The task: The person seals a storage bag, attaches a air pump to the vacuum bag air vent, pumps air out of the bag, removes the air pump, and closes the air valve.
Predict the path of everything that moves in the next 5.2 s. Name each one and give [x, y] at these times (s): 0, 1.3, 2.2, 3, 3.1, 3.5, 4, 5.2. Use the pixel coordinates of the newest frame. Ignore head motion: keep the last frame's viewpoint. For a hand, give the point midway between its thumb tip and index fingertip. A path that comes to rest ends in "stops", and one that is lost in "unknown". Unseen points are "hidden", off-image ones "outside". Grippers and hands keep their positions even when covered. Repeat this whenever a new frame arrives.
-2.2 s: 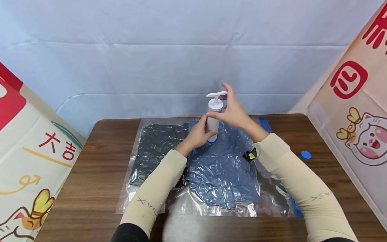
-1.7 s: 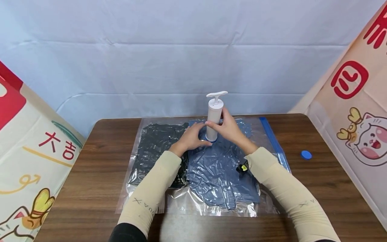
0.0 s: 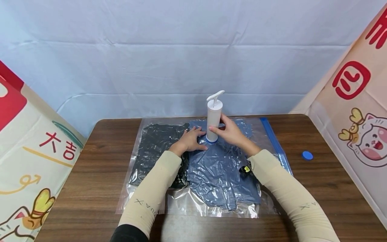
right hand: [215, 120] [217, 119] [215, 120] [217, 117] [217, 116] [219, 111] stops

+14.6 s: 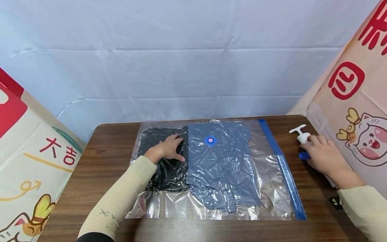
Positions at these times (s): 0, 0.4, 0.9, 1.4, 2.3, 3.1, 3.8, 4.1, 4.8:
round blue valve cap: [304, 156] [302, 156] [294, 156] [288, 153] [276, 138] [235, 132] [214, 135] [211, 138] [210, 139]
right hand: [309, 153] [308, 155] [298, 156] [292, 155] [279, 139] [239, 133] [218, 135] [215, 138] [215, 140]

